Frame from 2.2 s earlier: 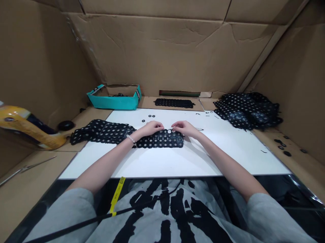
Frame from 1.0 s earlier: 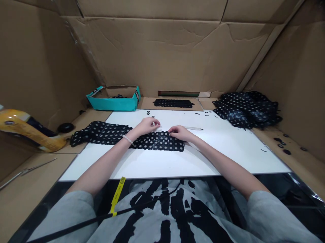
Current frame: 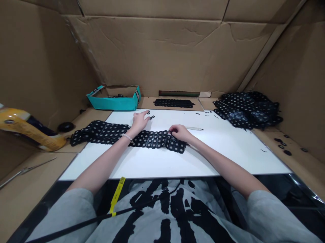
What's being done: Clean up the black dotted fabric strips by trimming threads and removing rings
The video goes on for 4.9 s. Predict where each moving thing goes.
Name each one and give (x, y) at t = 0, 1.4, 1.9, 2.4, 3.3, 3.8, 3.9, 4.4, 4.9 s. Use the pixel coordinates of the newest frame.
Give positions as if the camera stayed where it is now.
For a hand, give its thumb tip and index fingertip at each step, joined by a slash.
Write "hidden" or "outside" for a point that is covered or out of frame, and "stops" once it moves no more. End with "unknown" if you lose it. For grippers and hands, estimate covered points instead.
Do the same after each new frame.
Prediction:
left hand: (149, 117)/(150, 113) (164, 131)/(163, 133) (167, 134)/(165, 132) (149, 116)/(148, 110) (148, 115)/(148, 110) (148, 121)/(148, 120) (148, 121)/(150, 115) (148, 119)/(150, 115) (150, 120)/(150, 120)

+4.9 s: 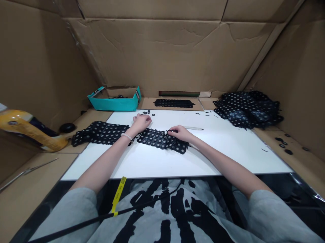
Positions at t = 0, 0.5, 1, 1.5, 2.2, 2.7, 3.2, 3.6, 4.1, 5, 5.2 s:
black dotted strip of rings: (164, 140) (164, 141) (164, 140) (166, 140) (168, 142) stops
left hand: (150, 120)/(151, 120) (167, 135)/(164, 133) (146, 119)/(147, 119) (159, 128)/(160, 128) (168, 134)/(166, 132) (147, 119)/(146, 119) (164, 132)/(165, 129) (168, 132)/(168, 131) (170, 132)/(168, 131) (145, 118)/(144, 113) (144, 118)/(141, 111)
right hand: (168, 133)/(168, 136) (171, 133)/(166, 134) (174, 134)/(168, 136) (176, 132)/(169, 132) (167, 132)/(168, 135) (168, 133)/(170, 136) (169, 131)/(168, 133) (169, 131)/(168, 132) (169, 132)/(168, 133) (171, 134)/(170, 135) (171, 134)/(169, 135)

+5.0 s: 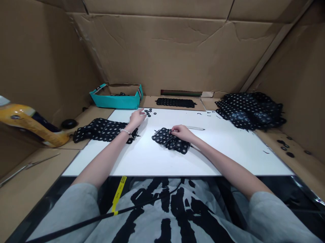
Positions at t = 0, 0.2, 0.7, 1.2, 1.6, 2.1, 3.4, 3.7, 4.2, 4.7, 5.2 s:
left hand: (146, 116)/(145, 111) (145, 116)/(142, 109) (148, 117)/(147, 115) (152, 120)/(153, 115) (166, 130)/(165, 128) (162, 122)/(162, 123) (168, 127)/(167, 126) (156, 114)/(156, 117) (148, 114)/(145, 105) (165, 127)/(164, 124) (167, 128)/(168, 127)
right hand: (172, 133)/(171, 134) (172, 133)/(170, 134) (172, 133)/(170, 135) (172, 133)/(170, 135) (172, 131)/(168, 131) (174, 131)/(168, 132) (176, 132)/(166, 128) (175, 131)/(168, 132) (175, 132)/(170, 134) (175, 132)/(166, 130) (175, 132)/(167, 130)

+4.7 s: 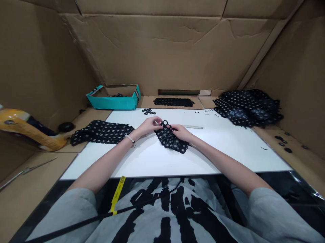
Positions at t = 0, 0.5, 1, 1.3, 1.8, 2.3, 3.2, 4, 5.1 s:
left hand: (163, 127)/(163, 124) (165, 128)/(166, 127) (160, 122)/(159, 127) (147, 113)/(148, 116) (155, 117)/(155, 115) (166, 130)/(166, 129) (149, 118)/(149, 116) (142, 115)/(139, 108) (168, 133)/(167, 129)
right hand: (173, 131)/(165, 130) (173, 132)/(165, 130) (173, 131)/(167, 132) (174, 131)/(169, 133) (174, 131)/(169, 133) (173, 132)/(169, 133) (174, 132)/(172, 135) (174, 132)/(173, 135) (172, 130)/(169, 131)

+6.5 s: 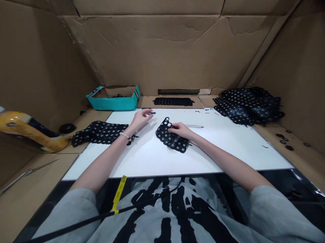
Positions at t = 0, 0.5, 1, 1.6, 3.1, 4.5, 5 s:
left hand: (153, 116)/(153, 112) (165, 124)/(163, 124) (160, 119)/(160, 121) (151, 113)/(150, 106) (155, 116)/(155, 118) (153, 114)/(154, 116) (154, 116)/(154, 111)

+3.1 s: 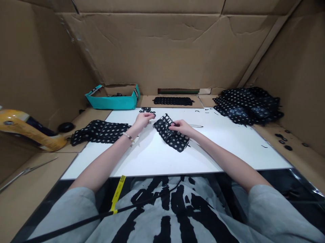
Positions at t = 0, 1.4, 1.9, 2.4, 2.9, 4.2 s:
left hand: (155, 116)/(155, 117) (152, 114)/(153, 116) (154, 115)/(153, 110) (161, 122)/(162, 123) (152, 114)/(151, 108) (168, 127)/(169, 125)

